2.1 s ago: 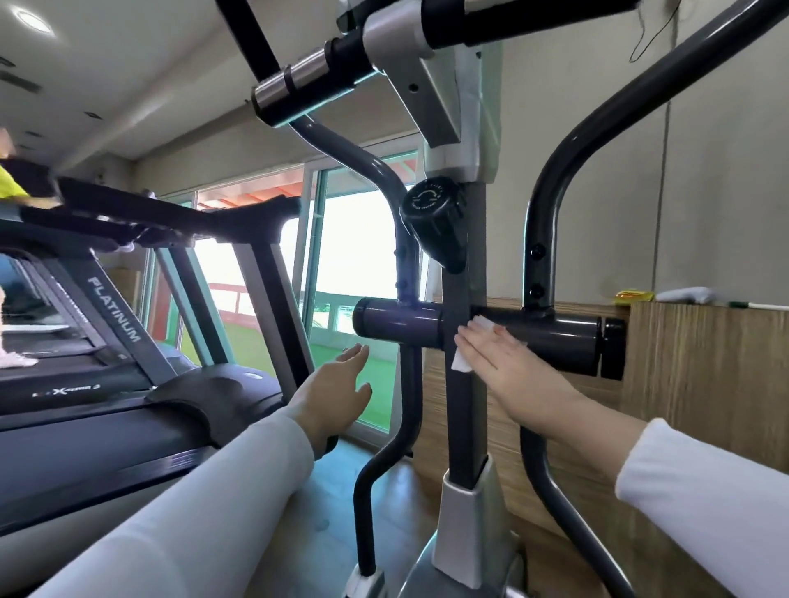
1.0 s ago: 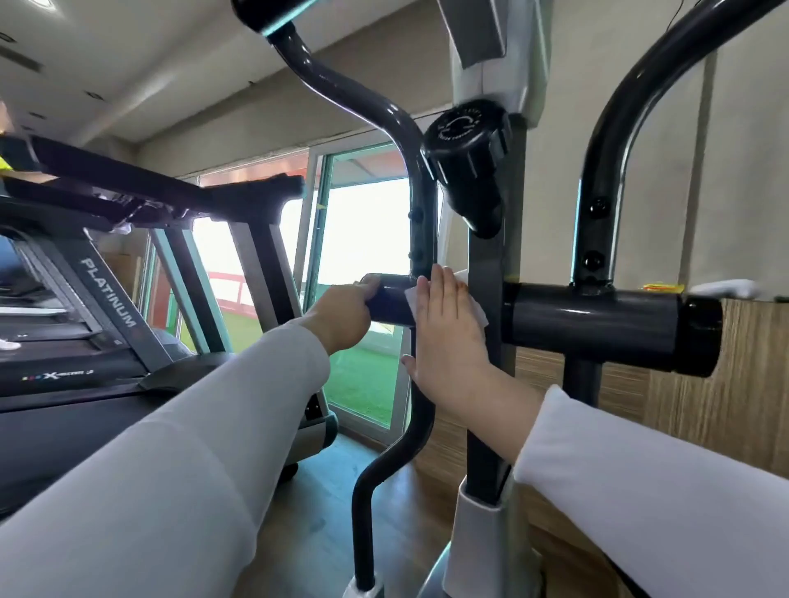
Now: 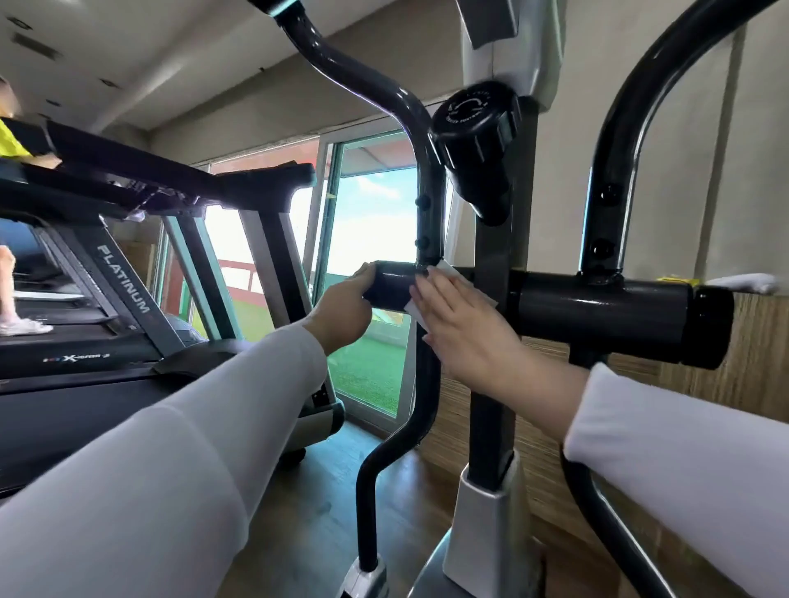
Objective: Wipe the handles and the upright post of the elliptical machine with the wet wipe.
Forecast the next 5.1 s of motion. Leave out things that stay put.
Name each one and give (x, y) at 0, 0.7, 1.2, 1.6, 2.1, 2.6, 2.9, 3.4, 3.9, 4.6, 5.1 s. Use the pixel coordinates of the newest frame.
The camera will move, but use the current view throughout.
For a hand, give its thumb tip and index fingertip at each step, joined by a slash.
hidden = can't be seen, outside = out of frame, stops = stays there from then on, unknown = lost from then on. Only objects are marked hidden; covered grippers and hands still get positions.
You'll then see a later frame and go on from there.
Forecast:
white wet wipe: (444, 293) (382, 279) (381, 290) (383, 289) (386, 287) (371, 279) (376, 283) (387, 276) (417, 289) (434, 283) (512, 316)
left hand: (354, 299)/(375, 258) (335, 311)/(372, 263) (332, 305)/(372, 263) (356, 298)/(367, 276) (347, 291)/(366, 258) (344, 307)/(363, 269) (347, 312)/(368, 269) (351, 327)/(364, 275) (378, 309)/(398, 258) (370, 310)/(390, 270) (409, 302)/(437, 258)
right hand: (426, 335)/(422, 279) (362, 318)/(384, 256) (387, 332)/(380, 257) unknown

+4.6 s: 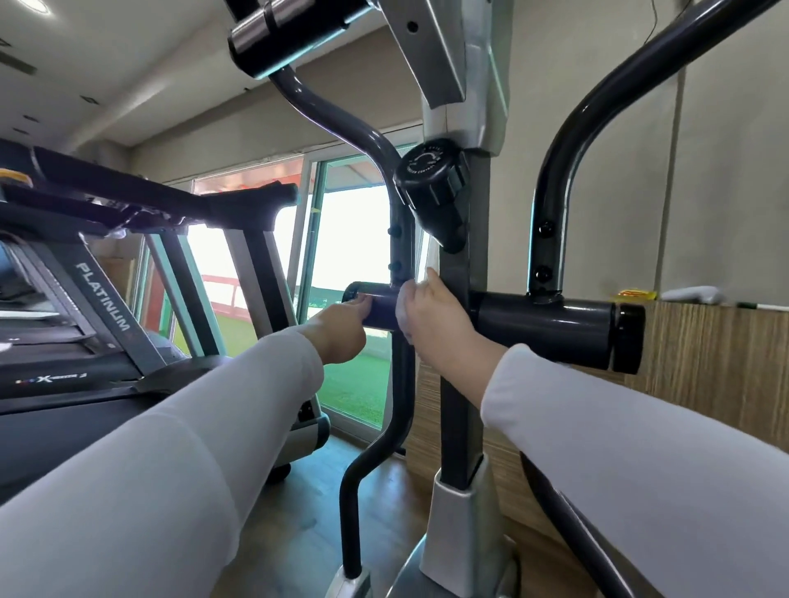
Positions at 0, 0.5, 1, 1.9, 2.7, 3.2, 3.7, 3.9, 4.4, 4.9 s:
white wet wipe: (406, 303) (470, 332) (688, 358) outside hidden hidden hidden hidden hidden hidden
left hand: (348, 328)/(366, 291) (380, 322)/(406, 282) (653, 371)/(651, 310) outside outside unknown
right hand: (419, 313)/(417, 288) (495, 345)/(462, 302) (746, 392)/(684, 332) outside unknown

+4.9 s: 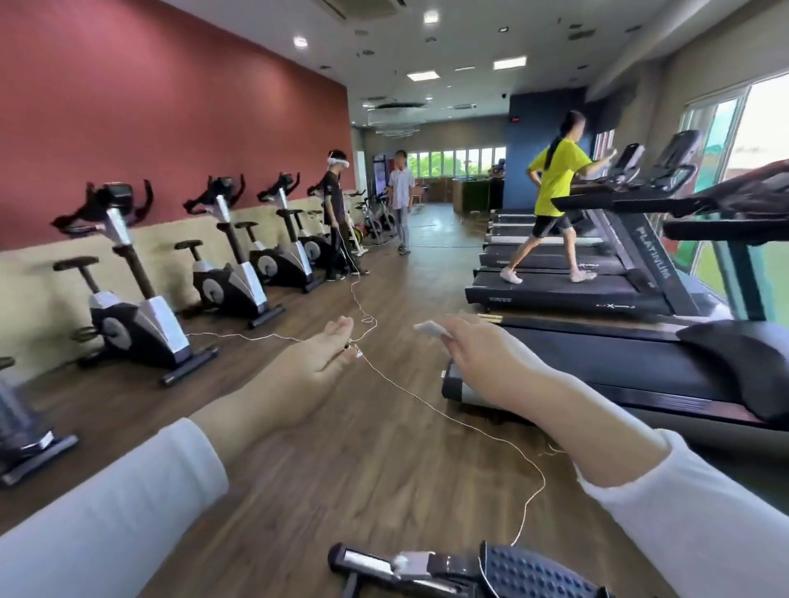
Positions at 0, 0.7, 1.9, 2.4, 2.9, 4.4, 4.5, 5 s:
white wet wipe: (433, 329) (202, 290) (262, 244) (327, 232) (409, 234) (732, 253) (778, 255) outside
left hand: (354, 349)/(352, 314) (125, 303)/(138, 281) (232, 241)/(239, 231) (305, 225)/(314, 218) (389, 228)/(400, 220) (712, 246)/(742, 235) (747, 247)/(782, 236) outside
right hand: (445, 334)/(423, 331) (210, 292)/(198, 292) (265, 244)/(259, 240) (327, 234)/(329, 236) (406, 235)/(410, 237) (730, 251)/(742, 249) (774, 254)/(788, 249) outside

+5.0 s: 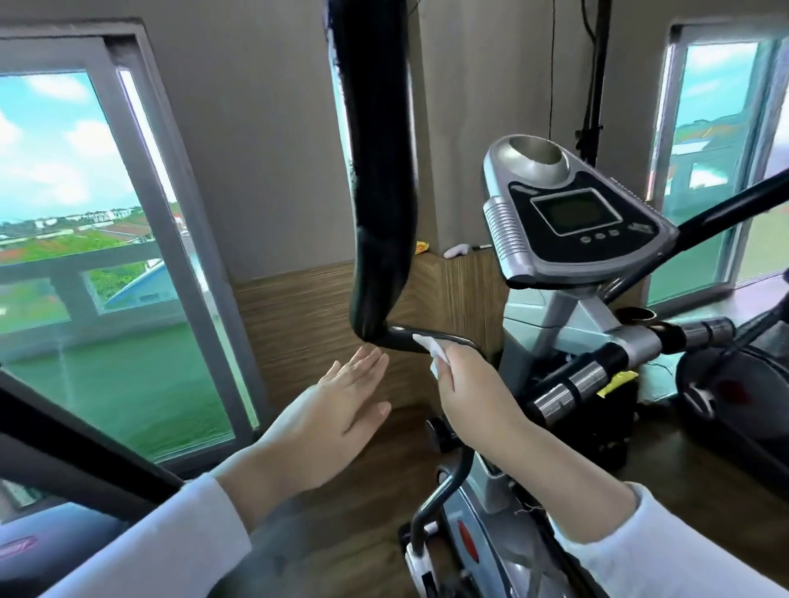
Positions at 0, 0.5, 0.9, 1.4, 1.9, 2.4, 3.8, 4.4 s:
white wet wipe: (434, 351) (420, 322) (383, 351) (380, 338) (380, 337) (385, 337) (408, 346) (403, 391)
left hand: (386, 400)/(386, 346) (342, 381)/(341, 324) (354, 348)/(352, 283) (362, 364)/(360, 291) (372, 372)/(370, 270) (376, 376)/(366, 271) (359, 429)/(358, 343) (350, 466)/(345, 375)
right hand: (435, 355)/(420, 345) (422, 327)/(405, 325) (367, 347)/(369, 320) (369, 347)/(373, 329) (357, 346)/(372, 332) (374, 347)/(380, 338) (424, 356)/(400, 330) (430, 406)/(394, 376)

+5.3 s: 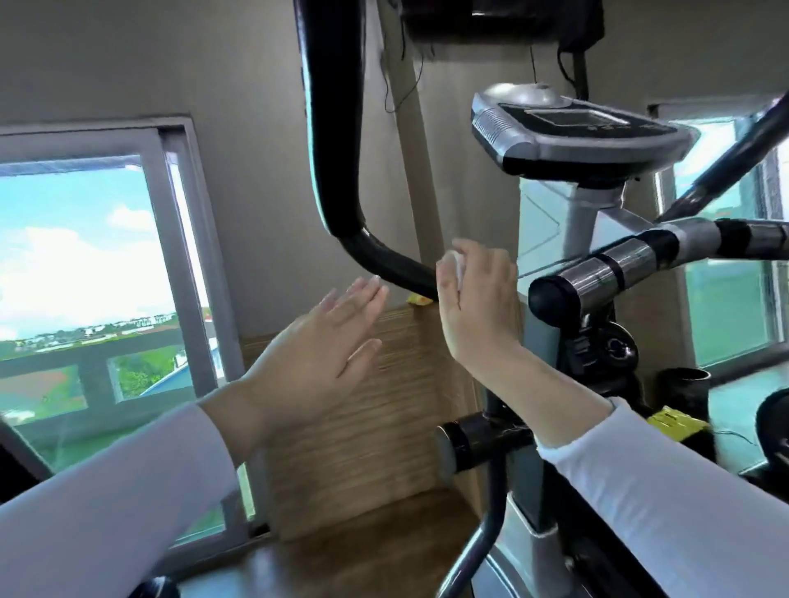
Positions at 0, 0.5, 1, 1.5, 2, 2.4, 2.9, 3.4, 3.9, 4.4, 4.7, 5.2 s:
white wet wipe: (455, 268) (427, 281) (390, 264) (390, 260) (476, 307) (484, 325) (474, 305) (477, 313) (488, 332) (498, 386) (493, 373) (493, 369)
left hand: (379, 340)/(386, 282) (361, 282)/(389, 231) (352, 280)/(386, 232) (364, 287)/(388, 230) (411, 299)/(425, 244) (439, 311)/(454, 263) (437, 313)/(452, 263) (434, 313)/(452, 264) (435, 314)/(450, 262) (435, 315)/(449, 263) (436, 315)/(450, 265) (468, 388)/(476, 341)
right hand: (448, 259)/(455, 246) (405, 294)/(426, 255) (375, 283)/(396, 259) (395, 268)/(404, 264) (469, 322)/(476, 313) (476, 340)/(482, 332) (465, 320)/(470, 317) (471, 327)/(458, 311) (472, 349)/(480, 351) (470, 390)/(490, 388) (472, 379)/(479, 381) (483, 374)/(483, 376)

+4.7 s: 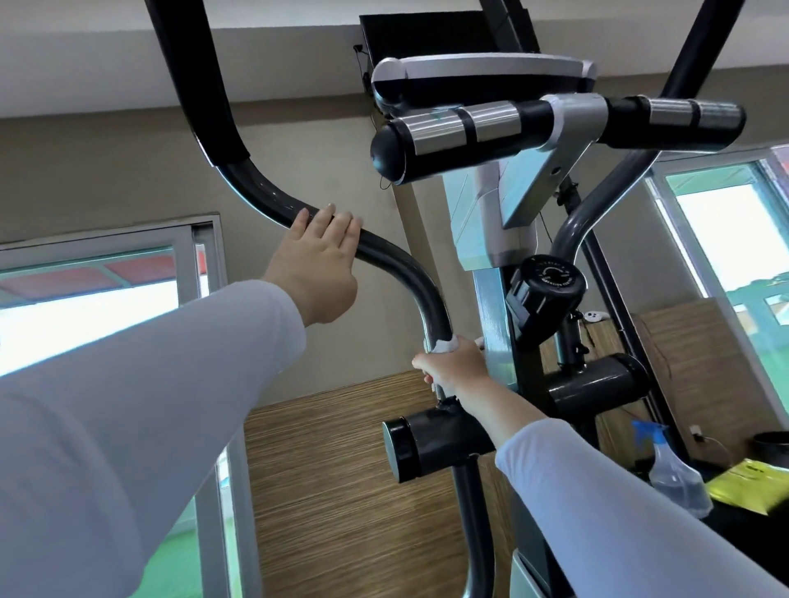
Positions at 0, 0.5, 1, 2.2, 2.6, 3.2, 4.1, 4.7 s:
white wet wipe: (444, 353) (444, 349) (440, 360) (467, 411) (468, 417) (391, 427) (403, 427) (440, 438)
left hand: (344, 261)/(355, 209) (391, 346)/(396, 291) (418, 416)/(413, 424) (413, 418)/(420, 405) (398, 448)/(402, 406) (347, 456)/(359, 421) (373, 475)/(388, 424) (372, 475)/(386, 424)
right hand: (421, 363)/(428, 364) (434, 358)/(433, 358) (423, 375)/(430, 370) (428, 428)/(468, 410) (431, 432)/(471, 412) (364, 434)/(400, 430) (400, 426)/(397, 407) (436, 464)/(439, 413)

